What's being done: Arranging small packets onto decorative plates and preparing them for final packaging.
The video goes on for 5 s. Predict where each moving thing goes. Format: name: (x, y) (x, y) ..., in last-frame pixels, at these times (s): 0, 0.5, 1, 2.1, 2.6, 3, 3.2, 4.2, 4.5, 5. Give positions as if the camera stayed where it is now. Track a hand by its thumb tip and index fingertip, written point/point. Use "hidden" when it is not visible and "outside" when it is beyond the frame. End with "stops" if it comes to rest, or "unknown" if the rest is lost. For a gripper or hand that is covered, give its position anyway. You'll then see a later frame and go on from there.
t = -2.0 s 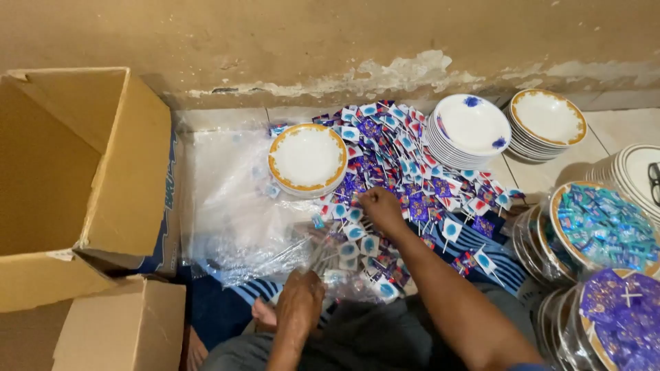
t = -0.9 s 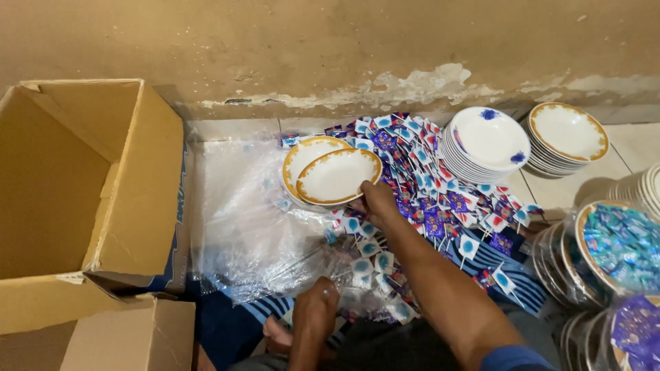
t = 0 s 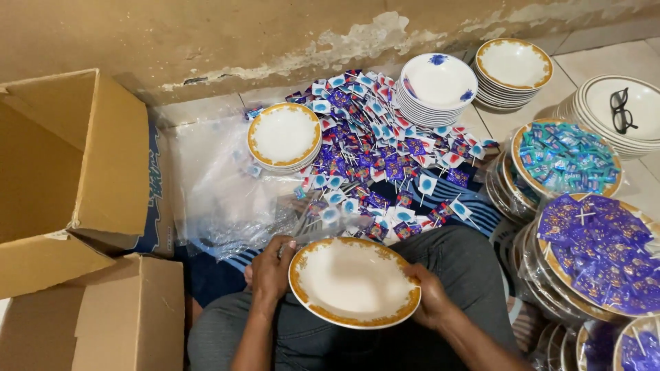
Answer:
white plate with gold rim: (355, 282) (352, 297) (352, 264) (329, 268) (338, 267) (347, 246) (359, 218) (354, 231) (356, 219) (327, 208)
clear plastic bag: (325, 229) (325, 233) (342, 240) (324, 216) (329, 217) (337, 211) (358, 191) (345, 202) (350, 202) (325, 204)
left hand: (292, 245)/(291, 244) (295, 257)/(288, 242) (289, 267)/(299, 246) (282, 259)/(279, 248) (278, 243)/(279, 240) (286, 250)/(290, 244) (287, 250)/(288, 246) (304, 244)/(306, 244) (328, 258)/(328, 258) (279, 227)/(282, 227)
right hand: (409, 272)/(389, 277) (407, 277)/(387, 277) (406, 266)/(389, 266) (368, 216)/(373, 225) (373, 240)/(366, 221) (385, 227)/(385, 214) (399, 214)/(403, 202) (393, 223)/(397, 209) (395, 220)/(394, 217) (374, 182)/(368, 192)

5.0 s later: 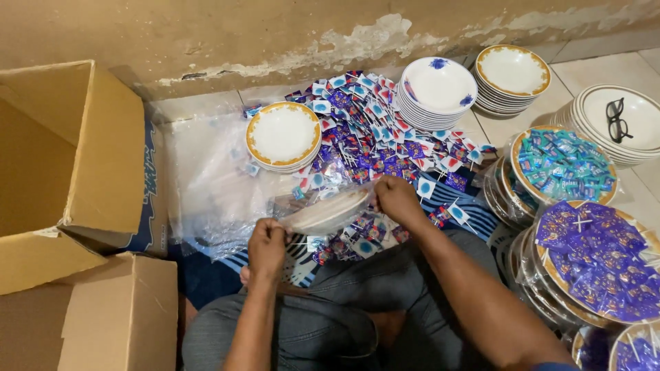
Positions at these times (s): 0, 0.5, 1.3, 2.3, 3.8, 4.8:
white plate with gold rim: (330, 211) (309, 182) (320, 207) (320, 215) (326, 226) (276, 140)
clear plastic bag: (328, 206) (312, 172) (328, 218) (320, 218) (324, 225) (274, 145)
left hand: (281, 228)/(283, 229) (246, 172)/(247, 172) (306, 256)/(312, 255) (290, 240)/(293, 240) (310, 228)/(312, 233) (265, 200)/(255, 195)
right hand: (377, 186)/(371, 196) (374, 119)/(367, 131) (374, 205)/(370, 205) (339, 239)/(353, 211) (349, 230)/(382, 209) (297, 164)/(309, 152)

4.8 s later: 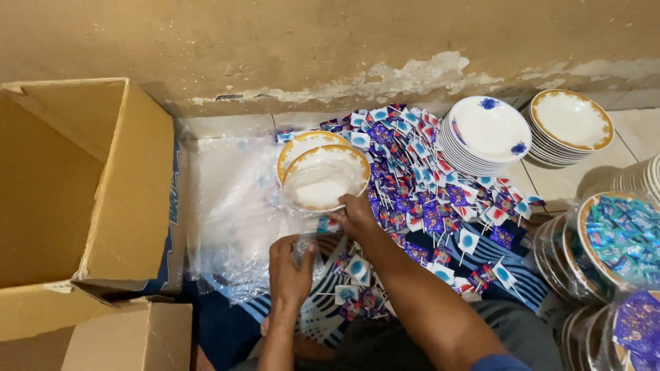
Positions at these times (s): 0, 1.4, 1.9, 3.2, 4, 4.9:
clear plastic bag: (323, 183) (336, 187) stops
bunch of purple lollipop packets: hidden hidden hidden (394, 276) (359, 292) (358, 281)
left hand: (311, 248)/(298, 239) (325, 320)/(325, 306) (342, 307)/(333, 307) (381, 306)/(375, 291) (357, 295)/(353, 292) (354, 293)/(355, 275)
right hand: (342, 201)/(353, 187) (455, 255)/(448, 255) (479, 217)/(502, 204) (396, 286)/(396, 280) (414, 265)/(419, 262) (372, 296)/(369, 299)

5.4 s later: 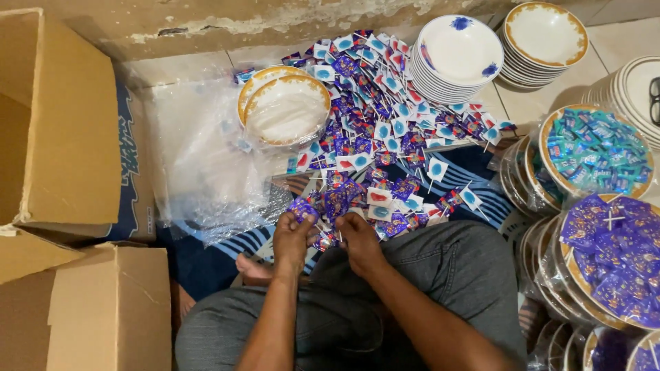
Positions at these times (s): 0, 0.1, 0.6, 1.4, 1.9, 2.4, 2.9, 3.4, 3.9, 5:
bunch of purple lollipop packets: (302, 210) (310, 208) (278, 206) (301, 200) (290, 196) (299, 198) (291, 195) (294, 194) (296, 195) (285, 144)
left hand: (310, 215)/(301, 217) (312, 215)/(304, 215) (280, 213)/(276, 214) (306, 213)/(300, 205) (298, 211)/(292, 203) (306, 216)/(299, 208) (301, 210)/(291, 206) (305, 210)/(293, 204) (309, 212)/(298, 204) (292, 198)/(283, 192)
right hand: (339, 218)/(337, 223) (324, 223)/(324, 228) (332, 192)/(334, 185) (320, 192)/(318, 189) (350, 228)/(356, 240) (310, 226)/(317, 236) (334, 210)/(333, 213) (366, 180)/(370, 186) (306, 196)/(314, 194) (293, 163)/(290, 171)

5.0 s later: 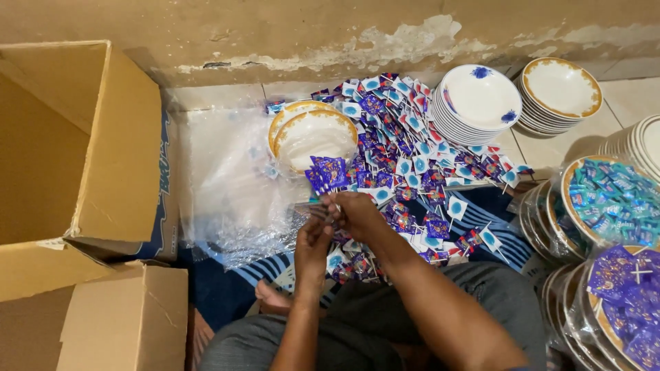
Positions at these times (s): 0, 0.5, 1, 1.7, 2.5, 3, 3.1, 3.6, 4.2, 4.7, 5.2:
bunch of purple lollipop packets: (328, 175) (317, 156) (311, 152) stops
bunch of purple lollipop packets: hidden hidden hidden (378, 249) (348, 233) (349, 230) (346, 230) (336, 226) (331, 226) (317, 221) (320, 223)
left hand: (330, 226)/(319, 220) (337, 233)/(333, 228) (345, 236)/(340, 237) (369, 259)/(369, 243) (348, 245)/(346, 235) (347, 246)/(345, 238) (344, 246)/(344, 236) (339, 243)/(337, 233) (336, 241)/(333, 231) (322, 237)/(321, 230) (323, 239)/(318, 229)
right hand: (332, 192)/(329, 200) (323, 152)/(328, 176) (450, 210)/(452, 215) (384, 256)/(380, 247) (402, 227)/(397, 227) (352, 240)/(353, 243) (351, 240)/(352, 245) (358, 214)/(355, 213) (365, 212)/(362, 214) (329, 200)/(324, 183) (332, 206)/(329, 198)

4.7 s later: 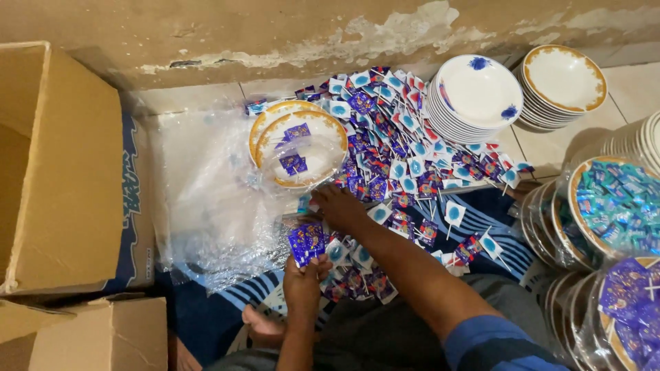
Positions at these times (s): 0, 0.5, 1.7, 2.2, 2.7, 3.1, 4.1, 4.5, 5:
bunch of purple lollipop packets: (306, 242) (310, 243) (307, 242) (295, 240) (295, 239) (309, 240) (325, 242) (330, 243) (296, 176)
left hand: (313, 260)/(311, 252) (314, 262)/(308, 250) (318, 261)/(315, 260) (302, 257)/(299, 253) (303, 254)/(300, 251) (317, 257)/(312, 253) (331, 262)/(325, 254) (339, 266)/(340, 266) (319, 254)/(306, 242)
right hand: (320, 213)/(313, 194) (323, 218)/(320, 210) (324, 267)/(321, 267) (337, 205)/(335, 192) (365, 245)/(368, 232) (354, 273)/(353, 262) (353, 255)/(347, 256) (333, 253)/(338, 267) (304, 179)/(308, 190)

